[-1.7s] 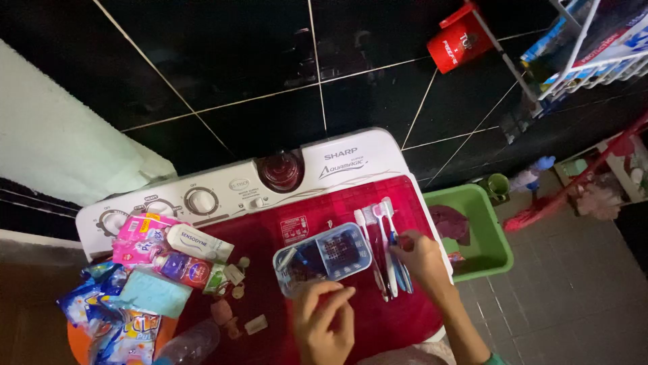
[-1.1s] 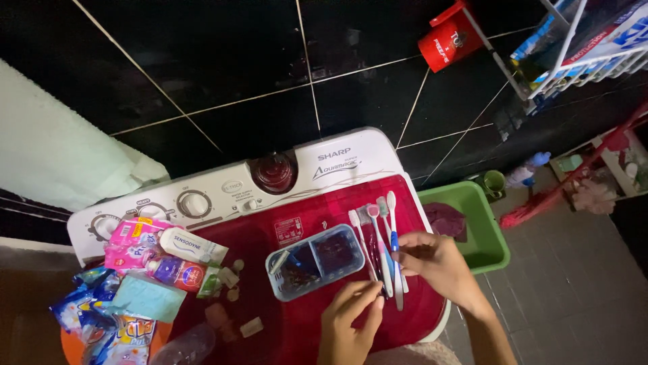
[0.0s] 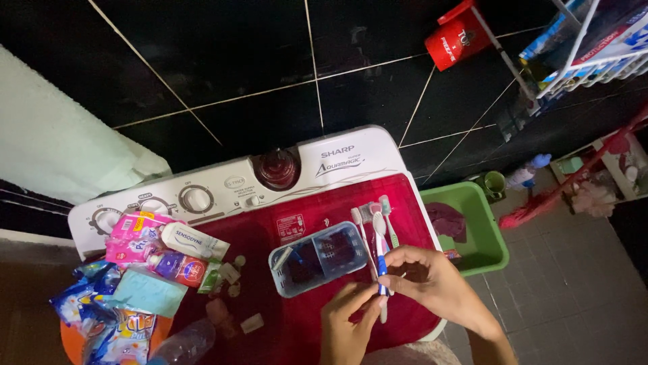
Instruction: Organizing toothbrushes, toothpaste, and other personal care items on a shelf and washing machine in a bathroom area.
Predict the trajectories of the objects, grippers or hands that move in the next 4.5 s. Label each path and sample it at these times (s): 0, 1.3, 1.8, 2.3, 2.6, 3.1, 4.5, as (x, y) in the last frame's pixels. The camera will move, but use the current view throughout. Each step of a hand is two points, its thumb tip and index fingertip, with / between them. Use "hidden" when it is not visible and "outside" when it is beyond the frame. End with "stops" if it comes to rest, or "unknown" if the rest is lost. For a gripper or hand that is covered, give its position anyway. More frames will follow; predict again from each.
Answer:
white and blue toothbrush: (382, 268) (338, 249) (323, 248) stops
left hand: (382, 299)/(379, 282) (329, 277)/(326, 264) (327, 277)/(324, 261) (325, 275)/(323, 261) (324, 276)/(324, 259) (325, 276)/(324, 258) (374, 316)/(380, 301)
right hand: (385, 284)/(380, 268) (340, 263)/(336, 241) (335, 257)/(330, 242) (328, 250)/(325, 233) (331, 250)/(330, 242) (349, 248)/(344, 241) (383, 255)/(387, 251)

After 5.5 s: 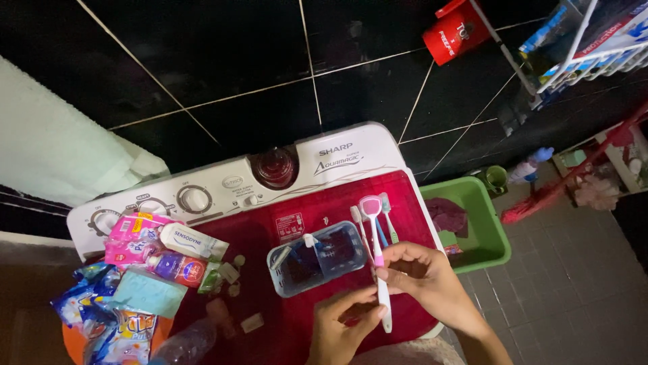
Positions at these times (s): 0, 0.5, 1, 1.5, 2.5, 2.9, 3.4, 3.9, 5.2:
pink and white tongue cleaner: (379, 264) (371, 262) (366, 241) (337, 242) (330, 238) stops
white and green toothbrush: (393, 234) (393, 234) (393, 234) (393, 234) (393, 234) (393, 234) (393, 234) (394, 241) (370, 271)
left hand: (382, 310)/(381, 287) (373, 306)/(370, 284) (343, 288)/(333, 278) (331, 285)/(324, 274) (328, 285)/(327, 275) (327, 284)/(326, 275) (326, 285)/(325, 276) (326, 286)/(326, 275) (374, 307)/(374, 286)
right hand: (383, 273)/(377, 264) (374, 272)/(371, 262) (376, 249)/(371, 234) (344, 245)/(341, 230) (337, 245)/(332, 234) (332, 243)/(334, 233) (395, 218)/(394, 212) (390, 244)/(399, 237) (371, 278)/(368, 272)

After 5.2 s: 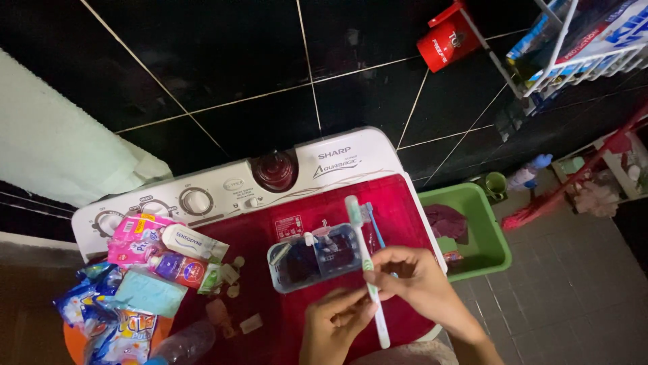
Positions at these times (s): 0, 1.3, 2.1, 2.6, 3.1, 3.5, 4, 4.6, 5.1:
white and green toothbrush: (368, 269) (361, 270) (375, 246) (345, 244) (339, 241) (336, 240) (325, 259) stops
left hand: (372, 306)/(372, 285) (371, 306)/(371, 291) (351, 297)/(348, 283) (335, 287)/(335, 274) (334, 287)/(336, 272) (336, 287)/(337, 272) (336, 288)/(337, 273) (320, 282)/(308, 275) (320, 278)/(311, 266)
right hand: (370, 276)/(366, 271) (364, 279)/(362, 274) (393, 247)/(386, 233) (356, 251)/(352, 235) (351, 247)/(349, 227) (351, 242)/(346, 231) (381, 221)/(383, 214) (397, 246)/(394, 235) (334, 280)/(322, 263)

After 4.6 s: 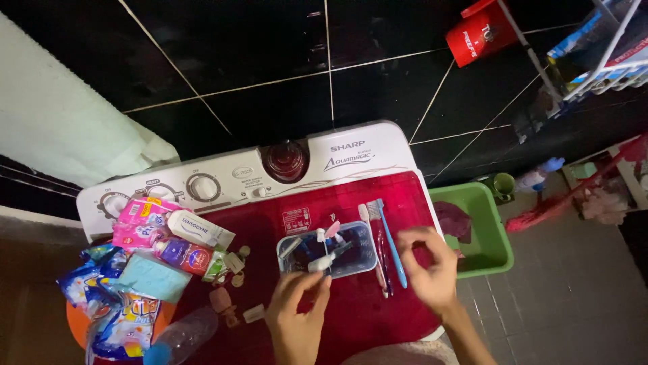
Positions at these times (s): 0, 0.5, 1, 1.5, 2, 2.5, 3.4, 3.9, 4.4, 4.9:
light blue toothbrush: (392, 244) (392, 244) (392, 244) (392, 244) (392, 244) (392, 244) (403, 245) (406, 256) (397, 255) (389, 255)
left hand: (327, 279)/(315, 272) (327, 275)/(318, 262) (325, 277)/(321, 261) (324, 275)/(322, 261) (320, 280)/(317, 264) (323, 288)/(319, 269) (352, 293)/(351, 275) (385, 308)/(381, 285) (378, 306)/(376, 284) (379, 308)/(374, 287)
right hand: (405, 247)/(403, 236) (342, 278)/(331, 260) (342, 252)/(333, 233) (342, 268)/(329, 241) (347, 267)/(334, 238) (392, 246)/(398, 235) (402, 250)/(403, 246) (397, 277)/(397, 269) (390, 278)/(387, 266) (389, 279)/(379, 267)

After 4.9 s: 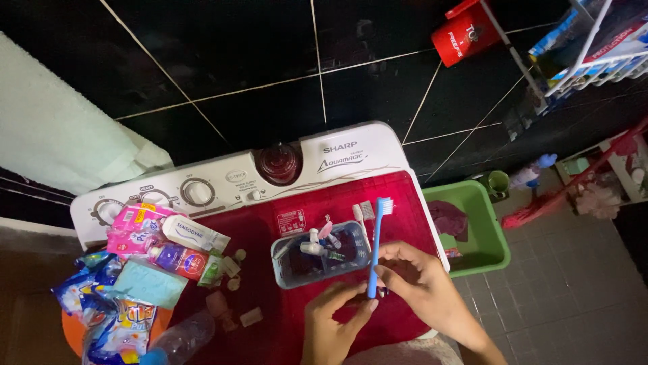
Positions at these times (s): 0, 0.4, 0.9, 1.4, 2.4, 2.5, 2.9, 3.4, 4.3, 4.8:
light blue toothbrush: (377, 248) (371, 253) (376, 218) (346, 228) (343, 232) stops
dark blue toothbrush with clear cap: (372, 229) (372, 229) (372, 229) (372, 229) (372, 229) (372, 229) (372, 229) (368, 250) outside hidden
left hand: (372, 302)/(367, 281) (369, 303)/(362, 285) (349, 293)/(346, 279) (343, 289)/(340, 273) (341, 291)/(339, 274) (339, 291)/(338, 275) (340, 289)/(338, 273) (344, 291)/(342, 274) (340, 282)/(342, 268) (345, 282)/(342, 260)
right hand: (381, 273)/(371, 261) (375, 273)/(367, 260) (376, 235)/(373, 223) (353, 243)/(350, 228) (355, 245)/(350, 230) (371, 246)/(361, 228) (382, 243)/(381, 231) (373, 234)/(381, 229) (379, 244)/(378, 228) (354, 259)/(346, 243)

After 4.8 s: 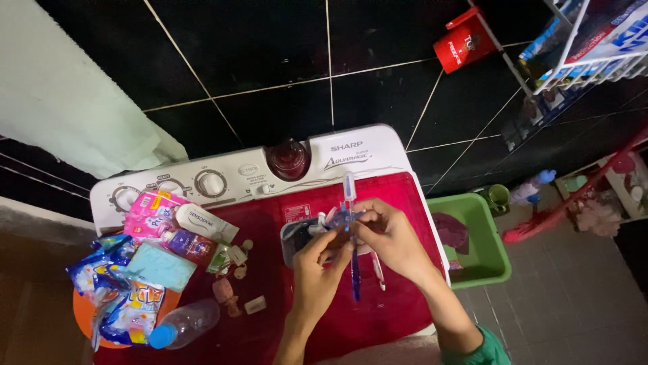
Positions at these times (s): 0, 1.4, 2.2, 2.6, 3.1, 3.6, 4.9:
dark blue toothbrush with clear cap: (353, 237) (340, 226) (340, 226) (343, 225) (357, 225) (371, 214) (351, 227)
right hand: (357, 226)/(351, 213) (345, 232)/(341, 210) (344, 231)/(341, 208) (345, 229)/(341, 207) (366, 228)/(354, 205) (373, 224)/(374, 206) (364, 228)/(361, 217)

